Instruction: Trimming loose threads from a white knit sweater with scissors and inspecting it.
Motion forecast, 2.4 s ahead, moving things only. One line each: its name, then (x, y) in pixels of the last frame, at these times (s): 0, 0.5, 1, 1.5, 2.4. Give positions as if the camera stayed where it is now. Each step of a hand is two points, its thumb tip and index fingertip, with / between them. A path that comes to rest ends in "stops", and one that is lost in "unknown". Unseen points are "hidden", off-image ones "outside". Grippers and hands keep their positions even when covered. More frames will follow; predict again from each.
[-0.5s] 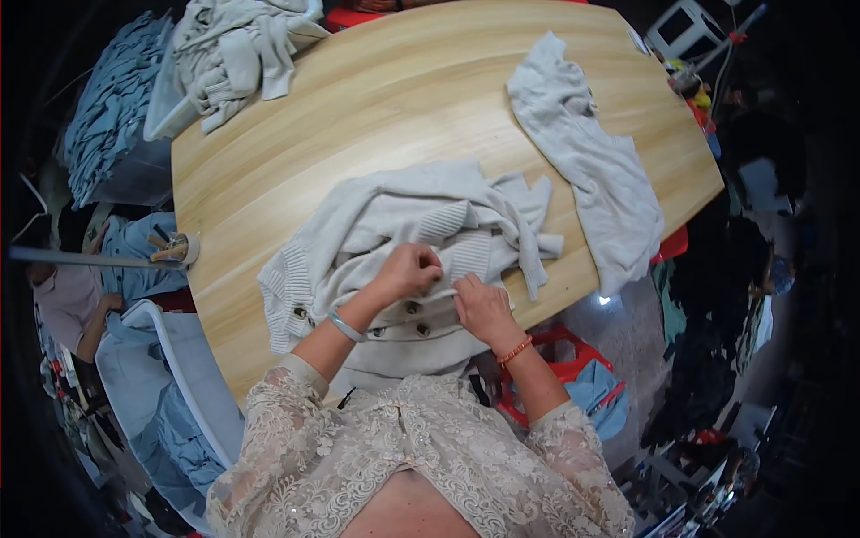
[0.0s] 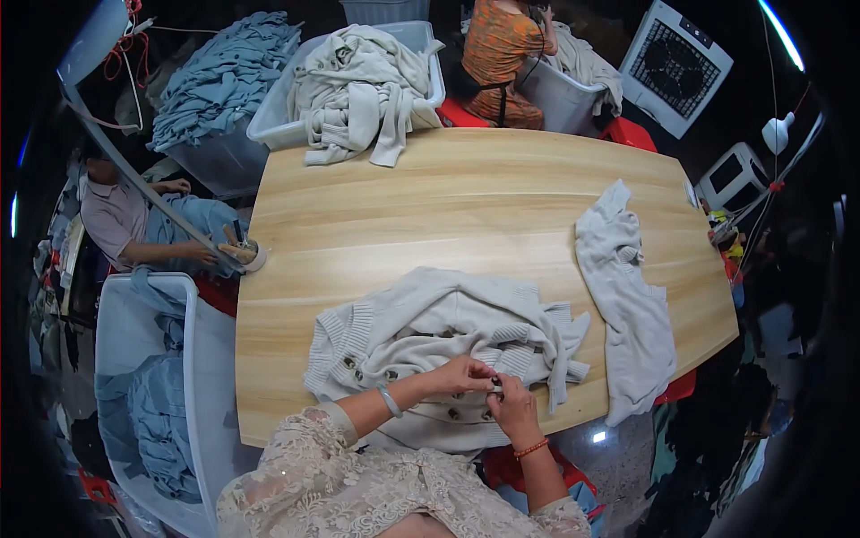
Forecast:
white knit sweater with buttons: (477, 350) (480, 347) (487, 346) (566, 378) (413, 13)
left hand: (491, 387)/(496, 381) (469, 381)/(474, 378) (438, 356)/(450, 341) (485, 449)/(506, 362) outside
right hand: (490, 398)/(499, 375) (492, 391)/(486, 382) (547, 427)/(571, 390) (565, 428)/(570, 385) (538, 338)/(536, 328)

